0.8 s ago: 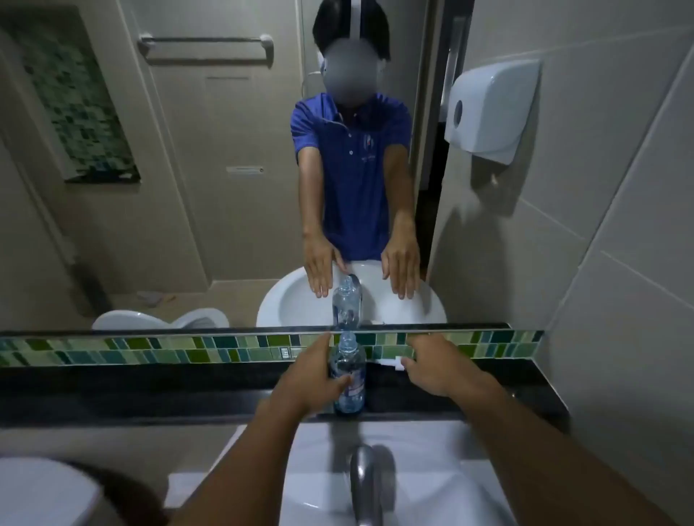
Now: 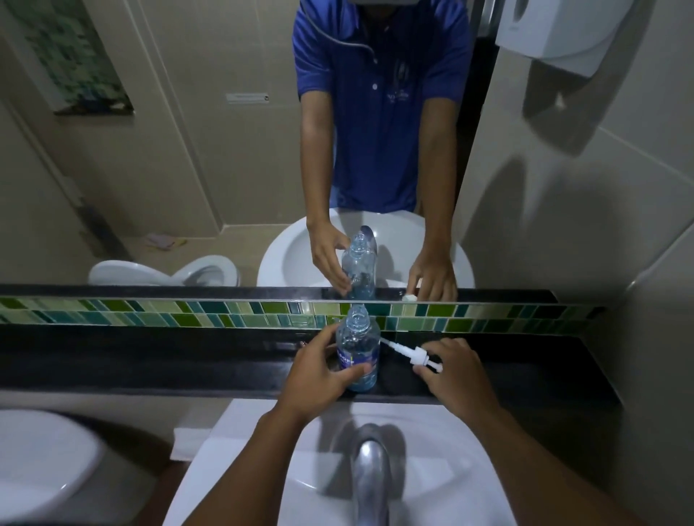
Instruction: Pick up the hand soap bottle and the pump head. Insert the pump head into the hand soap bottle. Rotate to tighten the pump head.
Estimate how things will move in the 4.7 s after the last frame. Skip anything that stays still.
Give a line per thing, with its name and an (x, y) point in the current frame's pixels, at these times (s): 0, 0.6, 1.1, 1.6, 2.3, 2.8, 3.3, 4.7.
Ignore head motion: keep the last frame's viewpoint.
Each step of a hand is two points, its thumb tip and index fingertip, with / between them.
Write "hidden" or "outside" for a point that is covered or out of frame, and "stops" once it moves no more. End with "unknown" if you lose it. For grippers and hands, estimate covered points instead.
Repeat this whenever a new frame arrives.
clear hand soap bottle with blue label: (358, 350) (320, 363) (295, 398) (301, 432) (361, 523) outside outside outside
white pump head with tube: (418, 356) (485, 346) (510, 381) (489, 416) (397, 472) (430, 525) outside (426, 523)
left hand: (368, 369)/(354, 322) (329, 398)/(308, 342) (302, 440)/(274, 368) (308, 477)/(282, 393) outside/(370, 488) outside outside outside
right hand: (414, 371)/(420, 353) (482, 353)/(489, 342) (505, 389)/(511, 378) (479, 432)/(486, 397) (386, 503)/(398, 434) outside/(416, 500) outside/(453, 506) outside/(425, 490)

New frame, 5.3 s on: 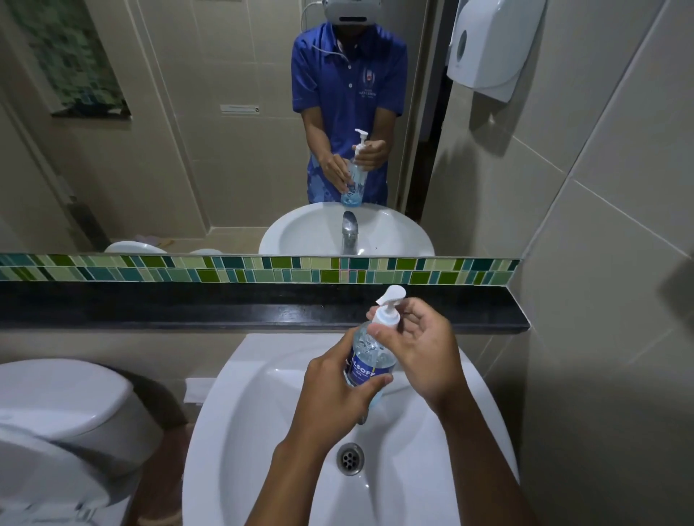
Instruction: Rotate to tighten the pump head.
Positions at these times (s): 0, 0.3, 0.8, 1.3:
clear hand soap bottle with blue label: (370, 360) (369, 351) (360, 287) (356, 281)
white pump head with tube: (387, 314) (384, 309) (371, 255) (358, 254)
left hand: (394, 377)/(377, 335) (391, 367)/(373, 325) (381, 299)/(356, 270) (370, 288)/(347, 267)
right hand: (372, 328)/(380, 306) (380, 316)/(373, 298) (364, 268)/(367, 251) (355, 264)/(363, 245)

